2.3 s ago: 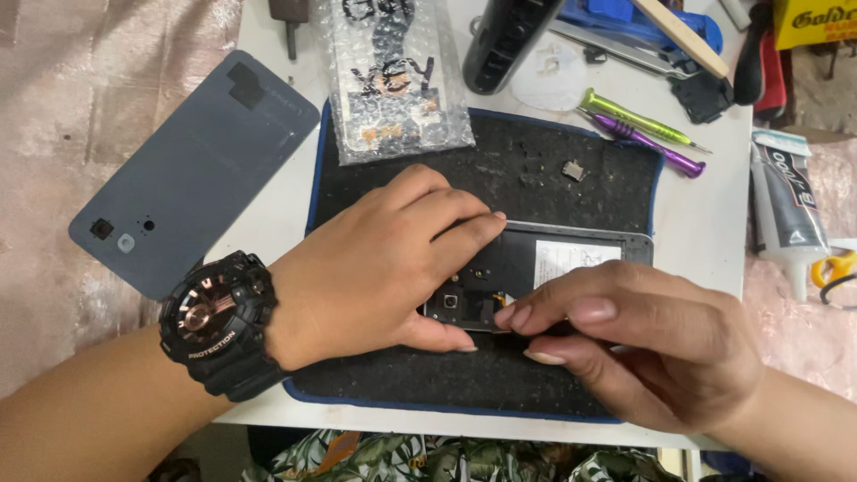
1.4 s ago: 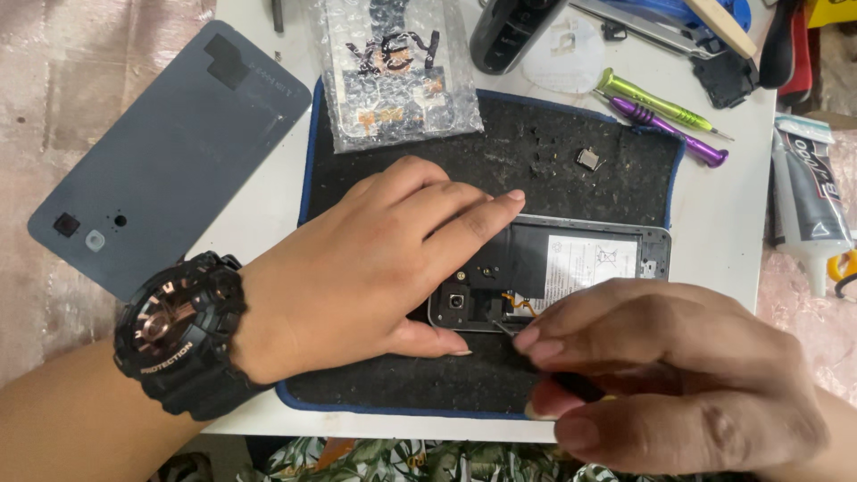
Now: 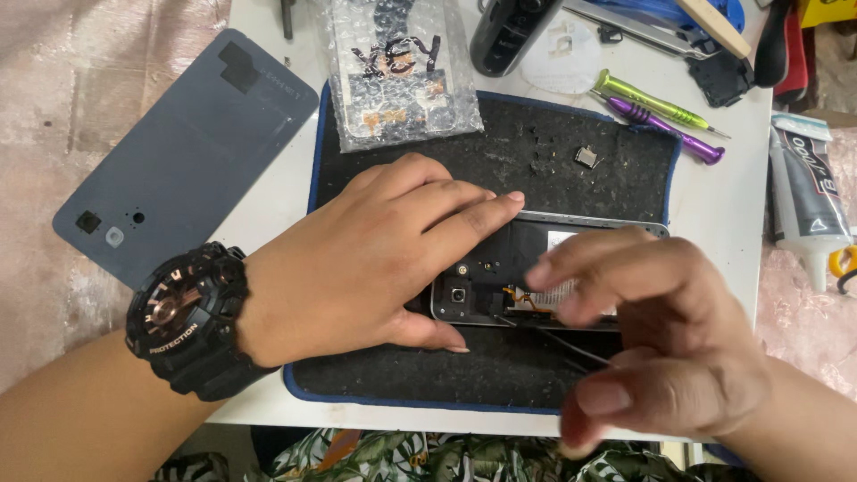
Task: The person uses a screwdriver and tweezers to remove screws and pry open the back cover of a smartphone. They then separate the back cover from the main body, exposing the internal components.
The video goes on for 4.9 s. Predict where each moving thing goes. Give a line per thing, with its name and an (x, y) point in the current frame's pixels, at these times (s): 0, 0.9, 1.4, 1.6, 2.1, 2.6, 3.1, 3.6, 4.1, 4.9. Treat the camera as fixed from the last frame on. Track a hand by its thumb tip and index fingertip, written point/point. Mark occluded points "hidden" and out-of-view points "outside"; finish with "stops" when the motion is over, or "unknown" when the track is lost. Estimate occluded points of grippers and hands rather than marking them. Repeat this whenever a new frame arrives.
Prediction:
black precision screwdriver with yellow cap: (578, 352) (574, 346) (601, 343) (620, 278) (576, 258) (564, 247) (549, 233) (534, 253) (536, 263) (557, 249)
left hand: (452, 362)/(513, 197) (474, 324)/(486, 315) (485, 326)/(479, 307) (479, 290)/(475, 264) (463, 200)/(455, 185) (523, 155)/(517, 147) (504, 172)/(500, 153) (552, 170)/(546, 161) (548, 165)/(558, 145) (483, 228)/(464, 203)
right hand: (563, 383)/(581, 384) (541, 378)/(578, 364) (598, 340)/(659, 325) (608, 295)/(676, 256) (568, 269)/(619, 233) (555, 255)/(604, 206) (523, 272)/(564, 194) (538, 256)/(537, 248) (530, 308)/(547, 271) (558, 257)/(559, 221)

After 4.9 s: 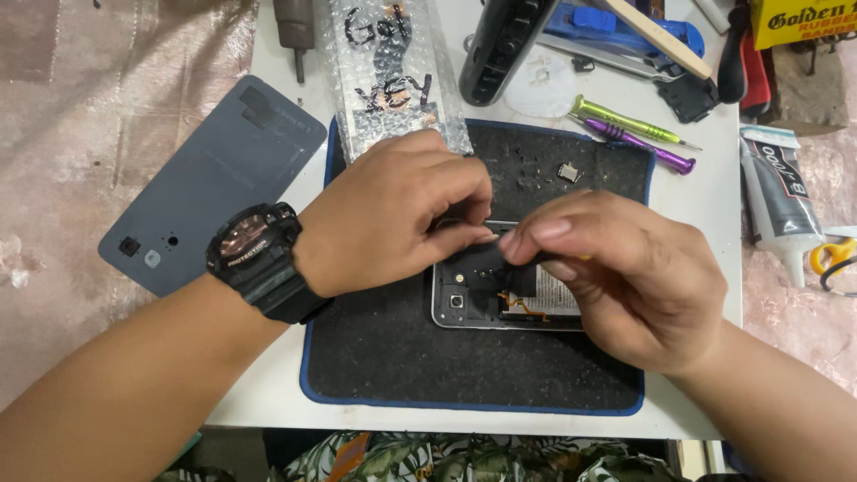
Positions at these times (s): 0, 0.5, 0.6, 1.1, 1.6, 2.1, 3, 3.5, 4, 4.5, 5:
black precision screwdriver with yellow cap: (545, 256) (537, 259) (532, 262) (538, 256) (549, 240) (533, 261) (562, 249) (630, 210) (569, 244) (513, 239) (501, 237)
left hand: (480, 241)/(462, 219) (480, 234)/(468, 219) (480, 231)/(479, 215) (472, 256)/(474, 246) (467, 259)/(472, 249) (467, 260)/(473, 250) (466, 259)/(478, 249) (493, 223)/(496, 203) (479, 179)/(511, 158) (448, 225)/(451, 204) (450, 222)/(458, 212)
right hand: (548, 264)/(544, 230) (519, 288)/(536, 238) (530, 280)/(529, 245) (543, 262)/(541, 234) (525, 312)/(534, 255) (541, 275)/(519, 270) (536, 268)/(592, 202) (594, 225)/(713, 154) (552, 267)/(611, 218) (502, 263)/(534, 217) (480, 254)/(510, 203)

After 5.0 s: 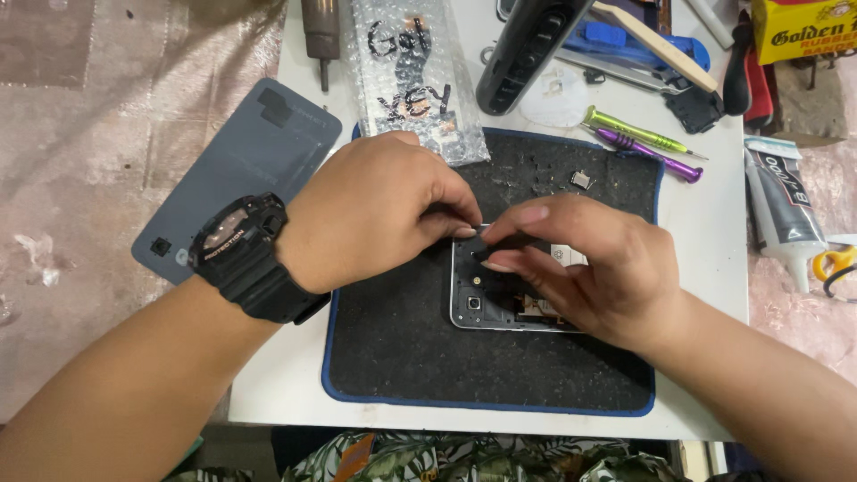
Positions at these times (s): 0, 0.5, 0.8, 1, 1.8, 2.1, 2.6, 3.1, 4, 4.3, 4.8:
black precision screwdriver with yellow cap: (516, 241) (516, 241) (510, 241) (505, 240) (494, 241) (480, 251) hidden hidden (523, 234) (574, 186) (558, 203)
left hand: (463, 226)/(471, 217) (461, 231)/(466, 221) (459, 234)/(467, 221) (460, 234)/(466, 216) (457, 257)/(460, 238) (452, 265)/(456, 246) (449, 256)/(442, 236) (450, 256)/(448, 235) (470, 266)/(463, 240) (472, 202)/(490, 190) (479, 187)/(518, 153)
right hand: (493, 258)/(526, 209) (483, 263)/(503, 224) (511, 257)/(491, 260) (492, 296)/(502, 241) (514, 245)/(503, 217) (509, 246)/(485, 238) (523, 280)/(479, 268) (470, 307)/(469, 239) (519, 238)/(545, 206) (570, 205)/(604, 141) (553, 218)/(581, 162)

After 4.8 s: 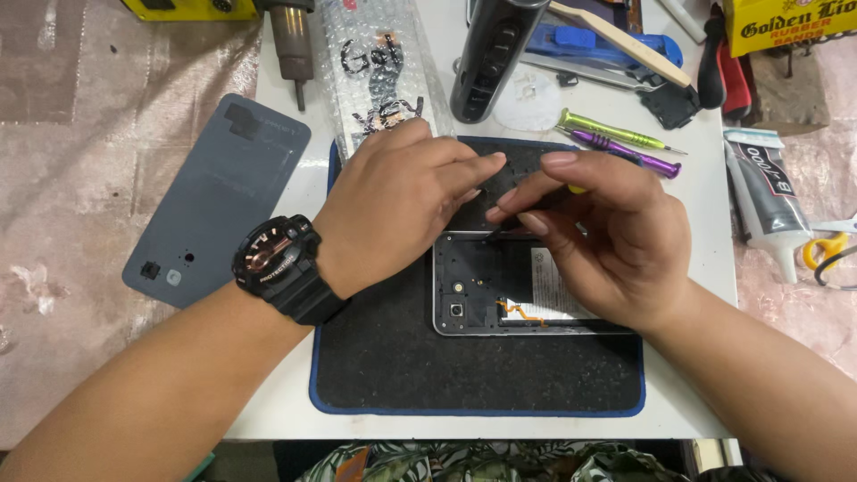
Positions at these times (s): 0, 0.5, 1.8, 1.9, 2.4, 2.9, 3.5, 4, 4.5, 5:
black precision screwdriver with yellow cap: (538, 206) (536, 218) (519, 228) (519, 238) (513, 238) (522, 235) (522, 232) (533, 224) (562, 212) (608, 231)
left hand: (464, 194)/(500, 158) (452, 240)/(458, 223) (463, 240)/(464, 232) (462, 242)/(463, 229) (457, 242)/(459, 231) (458, 243)/(460, 231) (456, 245)/(461, 230) (454, 241)/(461, 232) (475, 240)/(486, 223) (484, 186)/(500, 173)
right hand: (536, 221)/(555, 165) (516, 229)/(537, 183) (525, 263)/(515, 212) (514, 263)/(514, 222) (528, 242)/(524, 227) (537, 244)/(529, 226) (508, 281)/(529, 212) (532, 236)/(548, 190) (562, 226)/(604, 179) (594, 240)/(690, 213)

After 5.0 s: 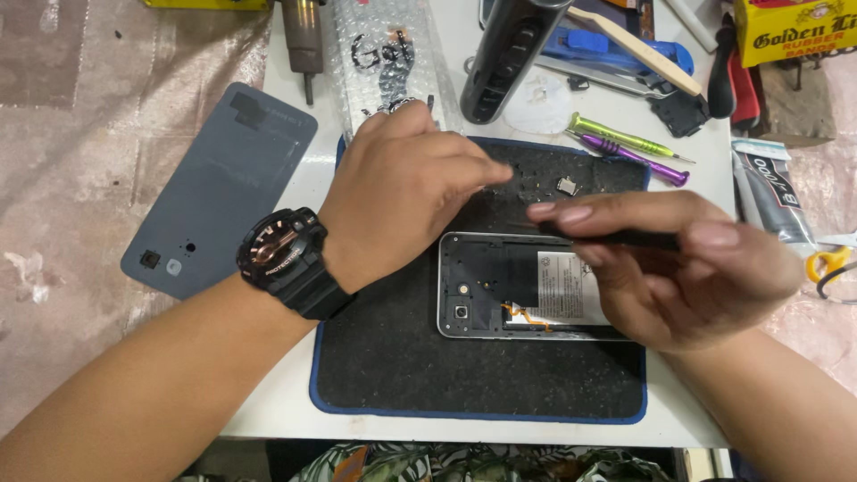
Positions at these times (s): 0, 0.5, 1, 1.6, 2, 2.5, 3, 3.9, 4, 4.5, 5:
black precision screwdriver with yellow cap: (616, 237) (527, 327) (518, 332) (530, 347) (532, 360) (506, 340) (512, 352) (513, 354) (517, 362) (520, 331) (521, 362)
left hand: (490, 188)/(506, 175) (462, 275)/(470, 225) (465, 278)/(463, 235) (436, 209)/(447, 211) (425, 193)/(420, 182) (459, 208)/(445, 192) (452, 269)/(445, 240) (453, 256)/(448, 231) (433, 241)/(431, 218) (440, 354)/(467, 225) (446, 358)/(466, 229)
right hand: (599, 246)/(702, 222) (525, 341)/(549, 322) (520, 351)/(530, 328) (505, 383)/(516, 365) (513, 411)/(521, 397) (529, 349)/(513, 350) (530, 407)/(514, 401) (519, 414)/(520, 396) (507, 406)/(517, 410) (512, 360)/(508, 349) (527, 413)/(520, 404)

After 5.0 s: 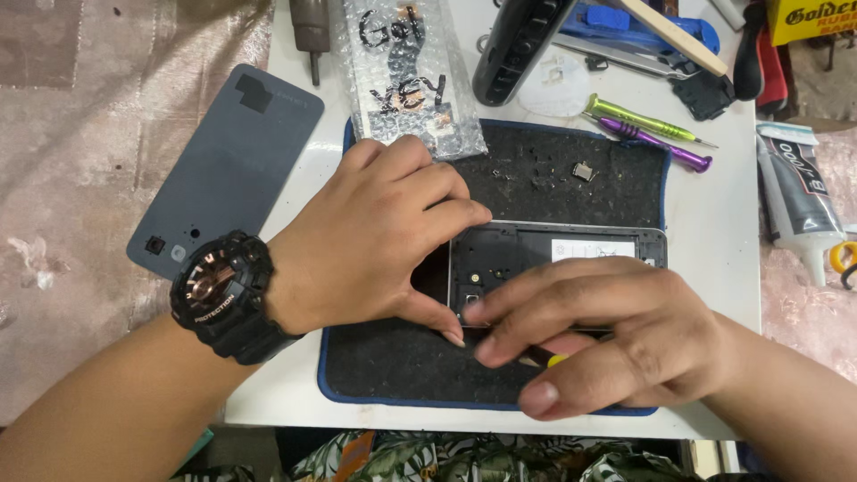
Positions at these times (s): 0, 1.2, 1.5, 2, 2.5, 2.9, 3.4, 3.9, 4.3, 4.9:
black precision screwdriver with yellow cap: (533, 352) (527, 319) (604, 260) (648, 227) (642, 238) (502, 322) (493, 316) (502, 341) (483, 327) (485, 344)
left hand: (454, 347)/(476, 216) (456, 223)/(475, 195) (464, 290)/(474, 248) (488, 223)/(483, 205) (471, 171)/(492, 153) (425, 343)/(470, 220) (433, 333)/(465, 217) (436, 328)/(465, 220) (439, 313)/(469, 217) (439, 321)/(467, 217)
right hand: (538, 404)/(532, 395) (525, 337)/(558, 308) (574, 283)/(646, 233) (605, 237)/(758, 174) (584, 260)/(721, 207) (494, 341)/(531, 310) (486, 339)/(508, 298) (505, 375)/(484, 366) (485, 402)/(466, 353) (477, 404)/(470, 386)

